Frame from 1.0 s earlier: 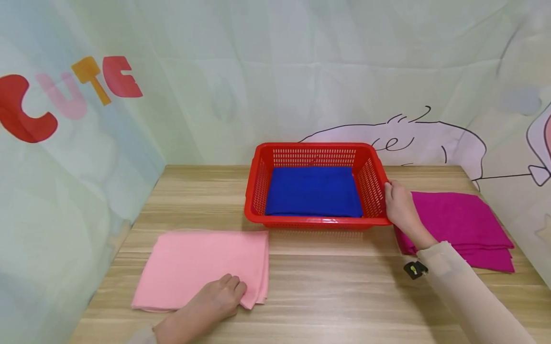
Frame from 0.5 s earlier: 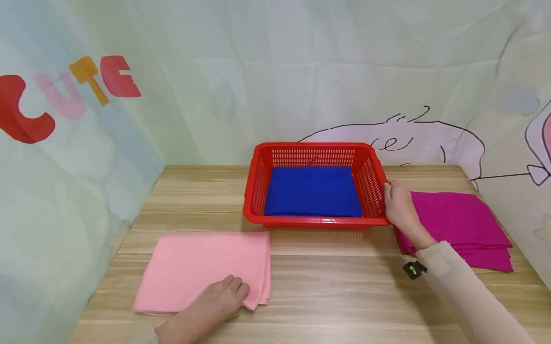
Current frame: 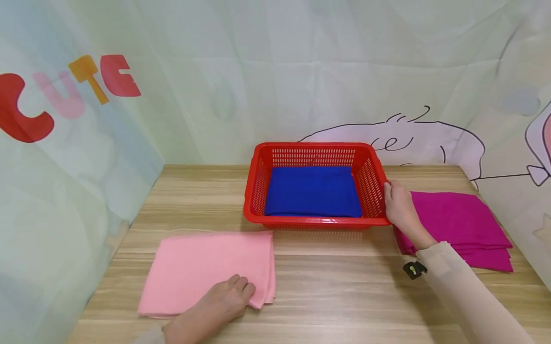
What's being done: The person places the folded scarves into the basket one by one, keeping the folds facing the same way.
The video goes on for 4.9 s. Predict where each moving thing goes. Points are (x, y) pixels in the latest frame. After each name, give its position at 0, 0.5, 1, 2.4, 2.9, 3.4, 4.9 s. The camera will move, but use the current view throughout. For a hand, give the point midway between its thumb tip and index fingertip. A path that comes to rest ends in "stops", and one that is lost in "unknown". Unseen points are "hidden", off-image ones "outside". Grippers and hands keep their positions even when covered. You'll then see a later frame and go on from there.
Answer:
light pink folded scarf: (212, 271) (215, 272) (220, 273) (233, 275) (238, 276) (242, 275) (261, 278)
left hand: (237, 287) (241, 288) (246, 289) (258, 291) (263, 292) (268, 292) (287, 301)

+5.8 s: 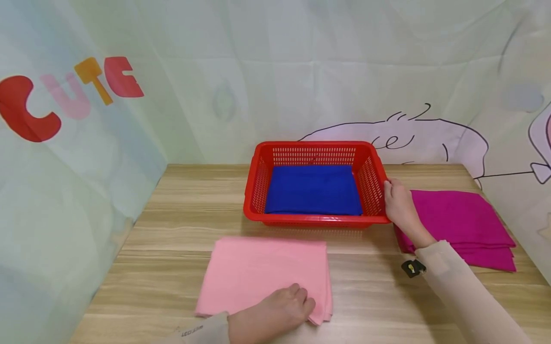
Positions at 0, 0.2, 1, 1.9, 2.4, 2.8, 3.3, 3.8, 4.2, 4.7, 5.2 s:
light pink folded scarf: (268, 277) (267, 278) (277, 279) (285, 280) (287, 281) (288, 281) (293, 282) (297, 283) (301, 284) stops
left hand: (291, 303) (292, 301) (301, 305) (307, 309) (310, 308) (311, 309) (318, 318) (322, 311) (326, 312) (327, 313) (332, 322)

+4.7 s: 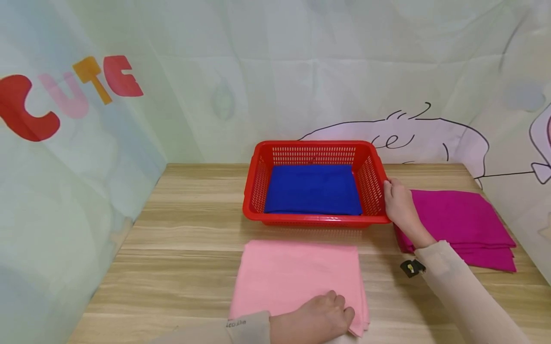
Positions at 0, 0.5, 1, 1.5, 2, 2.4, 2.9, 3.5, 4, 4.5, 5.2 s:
left hand: (326, 312) (331, 322) (331, 330) (316, 317) (287, 281) (265, 259) (245, 245) (236, 242) (238, 257) (241, 263) (245, 263)
right hand: (373, 179) (374, 178) (379, 182) (394, 194) (385, 212) (382, 220) (370, 237) (354, 253) (348, 261) (345, 265) (344, 268)

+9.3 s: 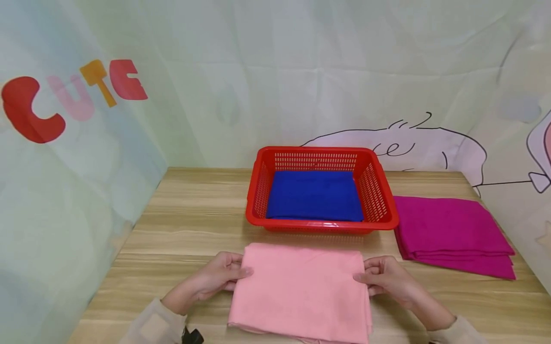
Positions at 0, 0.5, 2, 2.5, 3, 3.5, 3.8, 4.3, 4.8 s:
light pink folded scarf: (302, 290) (303, 288) (305, 286) (306, 285) (307, 284) (308, 281) (309, 280) (311, 277) (313, 274)
left hand: (245, 266) (245, 265) (245, 261) (246, 260) (247, 258) (248, 257) (247, 256) (248, 252) (249, 248)
right hand: (343, 274) (344, 273) (349, 269) (351, 268) (352, 268) (354, 265) (354, 262) (357, 258) (359, 255)

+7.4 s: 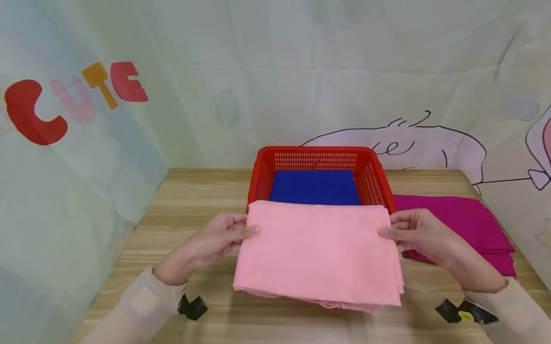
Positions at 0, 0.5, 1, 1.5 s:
light pink folded scarf: (318, 250) (319, 242) (319, 235) (320, 226)
left hand: (251, 226) (252, 218) (252, 212) (252, 204)
right hand: (366, 230) (368, 222) (368, 215) (368, 206)

